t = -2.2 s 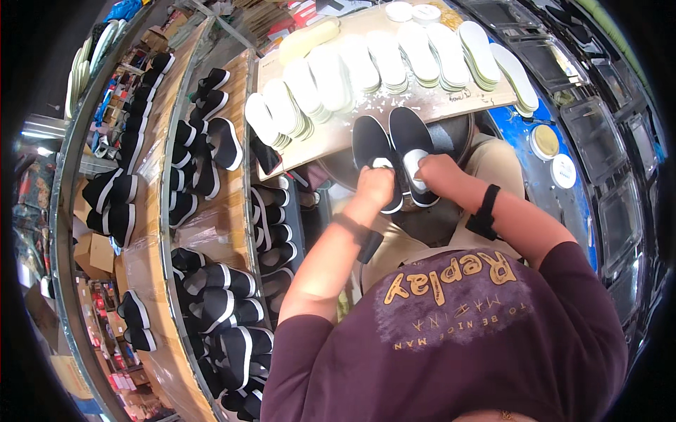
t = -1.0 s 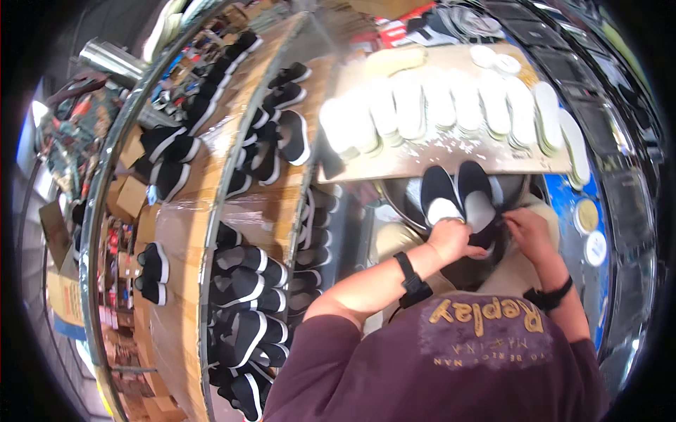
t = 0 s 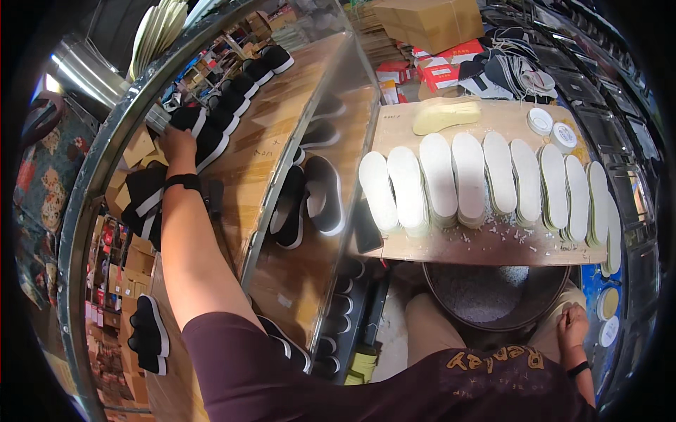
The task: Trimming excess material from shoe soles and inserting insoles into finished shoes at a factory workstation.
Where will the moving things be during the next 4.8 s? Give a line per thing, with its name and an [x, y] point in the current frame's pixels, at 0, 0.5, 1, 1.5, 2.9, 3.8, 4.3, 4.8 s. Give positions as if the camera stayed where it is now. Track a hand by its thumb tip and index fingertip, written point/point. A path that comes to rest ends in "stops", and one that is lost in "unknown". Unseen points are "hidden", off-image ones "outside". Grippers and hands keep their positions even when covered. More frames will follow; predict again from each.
pair of black slip-on shoes: hidden hidden hidden hidden [618, 353] [527, 305] [497, 326] [472, 331]
black scissors: hidden hidden [580, 397] [580, 397] hidden [579, 393] [574, 350] [535, 360]
left hand: [191, 124]/[177, 122] [467, 200]/[471, 192] [461, 329]/[476, 314] [453, 319]/[462, 302] [473, 325]/[477, 318] [515, 291]/[501, 291] [464, 319]/[470, 309] [438, 332]/[435, 323]
right hand: [570, 317]/[571, 316] [568, 322]/[569, 322] [612, 367]/[617, 360] unknown

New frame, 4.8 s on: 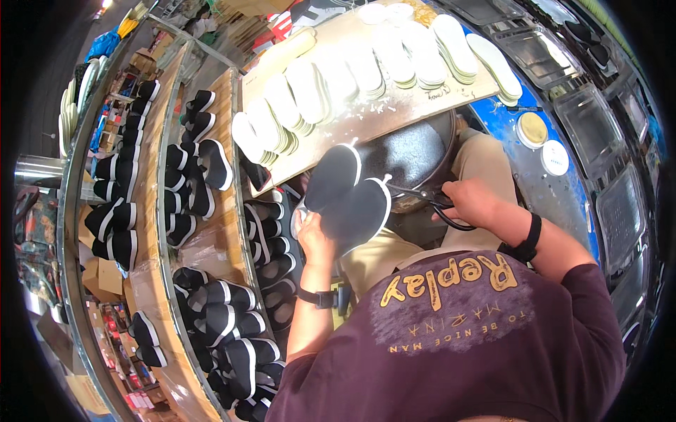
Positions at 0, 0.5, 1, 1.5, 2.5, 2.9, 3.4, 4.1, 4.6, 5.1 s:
pair of black slip-on shoes: [344, 200] [355, 203] [369, 215] [337, 197] [367, 186] [201, 229] [212, 254] stops
black scissors: [431, 200] [435, 200] [435, 186] [429, 208] [467, 193] [462, 196] [471, 183] [633, 265] [621, 341] [644, 239]
pair of black slip-on shoes: hidden hidden hidden hidden hidden hidden hidden [629, 321] [629, 321] [629, 240]
left hand: [332, 220]/[326, 214] [337, 222]/[334, 214] [345, 231]/[348, 218] [350, 198]/[355, 186] [403, 225]/[384, 217] [239, 236]/[228, 245] [326, 195]/[318, 188] [380, 211]/[380, 194] [368, 205]/[365, 194] [378, 207]/[375, 194]
right hand: [437, 221]/[455, 199] [440, 222]/[456, 199] [438, 207]/[456, 192] [431, 227]/[448, 204] [472, 202]/[487, 191] [470, 205]/[483, 191] [472, 200]/[486, 189] [627, 276]/[631, 269] [609, 350]/[612, 348] [632, 242]/[639, 243]

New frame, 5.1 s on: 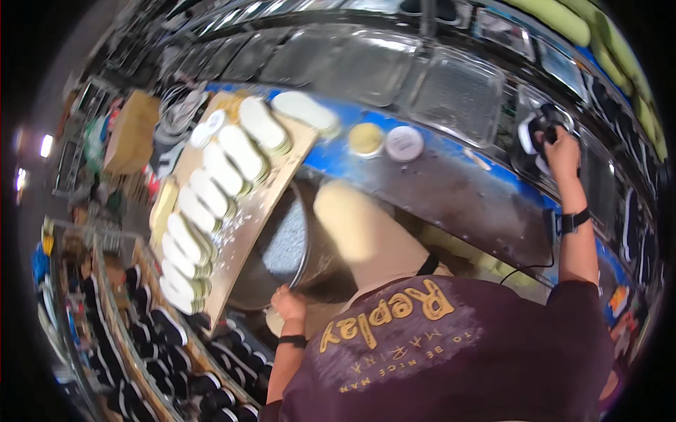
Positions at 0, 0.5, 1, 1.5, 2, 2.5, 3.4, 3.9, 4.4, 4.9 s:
black scissors: [549, 129] [297, 280] [307, 270] [293, 248] [268, 264] [296, 241] hidden hidden hidden hidden
pair of black slip-on shoes: [537, 142] [254, 261] [264, 258] [275, 251] [273, 295] [268, 304] [271, 252] stops
white insole with green underside: hidden hidden hidden hidden hidden hidden [212, 174] [215, 169] [171, 231] [235, 311]
white insole with green underside: hidden hidden hidden hidden hidden hidden [235, 159] [233, 152] [211, 153] [259, 274]
left hand: [297, 294]/[288, 286] [276, 289]/[283, 283] [267, 269]/[282, 270] [272, 264]/[280, 274] [270, 300]/[277, 294] [260, 280]/[267, 272] [265, 247]/[263, 248] [249, 189]/[242, 185] [178, 277]/[177, 270] [254, 327]/[253, 329]
right hand: [542, 139]/[551, 131] [305, 269]/[299, 261] [313, 265]/[293, 258] [309, 261]/[302, 242] [277, 280]/[285, 255] [302, 255]/[314, 237] [354, 178]/[355, 170] [268, 180]/[267, 171] [247, 151]/[245, 148] [303, 259]/[299, 256]

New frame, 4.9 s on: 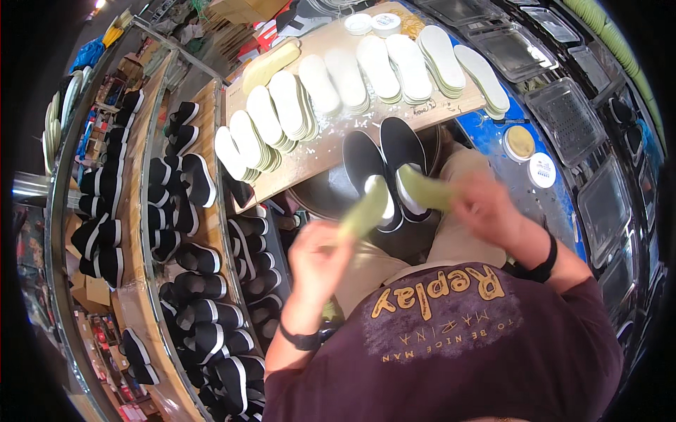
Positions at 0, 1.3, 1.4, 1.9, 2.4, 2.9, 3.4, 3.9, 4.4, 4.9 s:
white insole with green underside: [364, 211] [374, 199] [372, 191] [375, 190] [378, 186] [374, 186] [372, 188] [380, 193] [376, 185] [371, 182]
white insole with green underside: [428, 190] [417, 203] [416, 197] [416, 196] [413, 189] [411, 186] [415, 169] stops
left hand: [348, 237]/[344, 238] [373, 221]/[371, 220] [370, 208]/[369, 206] [375, 208]/[375, 206] [377, 195]/[377, 191] [379, 198]/[380, 196] [373, 200]/[378, 196] [381, 200]/[365, 183] [374, 185]/[360, 177] [375, 192]/[360, 176]
right hand: [459, 203]/[457, 197] [438, 240]/[426, 232] [428, 232]/[429, 228] [432, 231]/[428, 230] [431, 216]/[430, 211] [423, 208]/[432, 203] [408, 182]/[415, 180] [394, 212]/[406, 199] [399, 200]/[401, 198] [380, 192]/[382, 188]

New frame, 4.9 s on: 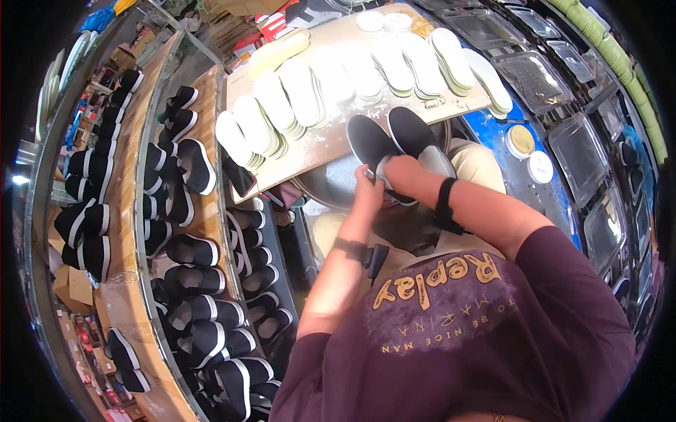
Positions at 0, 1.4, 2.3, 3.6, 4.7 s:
pair of black slip-on shoes: [396, 151] [400, 155] [165, 100] [161, 109] [160, 106]
left hand: [383, 183]/[366, 166] [432, 207]/[417, 193] [164, 113]/[153, 112] [192, 106]/[193, 96] [210, 120]/[205, 118]
right hand: [389, 181]/[391, 178] [462, 169]/[458, 164] [476, 160]/[474, 157] [491, 166]/[488, 161] [481, 161]/[478, 158]

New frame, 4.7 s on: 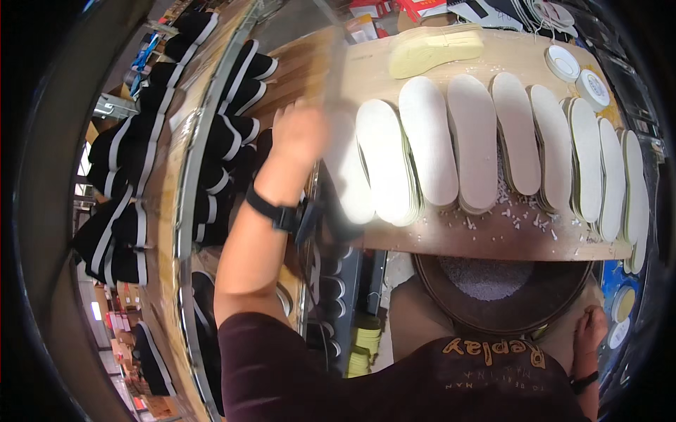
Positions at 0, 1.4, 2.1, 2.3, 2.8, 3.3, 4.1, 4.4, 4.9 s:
pair of black slip-on shoes: hidden [258, 163] [290, 83] [305, 52] [304, 66] [304, 66] [304, 66] hidden hidden
left hand: [319, 120]/[310, 111] [252, 191]/[241, 193] [296, 72]/[268, 78] [299, 41]/[277, 37] [284, 142]/[275, 136] [229, 222]/[222, 216] [466, 318]/[474, 309] [466, 321]/[483, 304] [465, 316]/[477, 301]
right hand: [590, 317]/[591, 313] [591, 318]/[591, 315] [588, 317]/[588, 316] [588, 317]/[589, 315] [590, 316]/[590, 312] [589, 316]/[589, 313] [581, 324]/[584, 317] [613, 360]/[620, 353] unknown

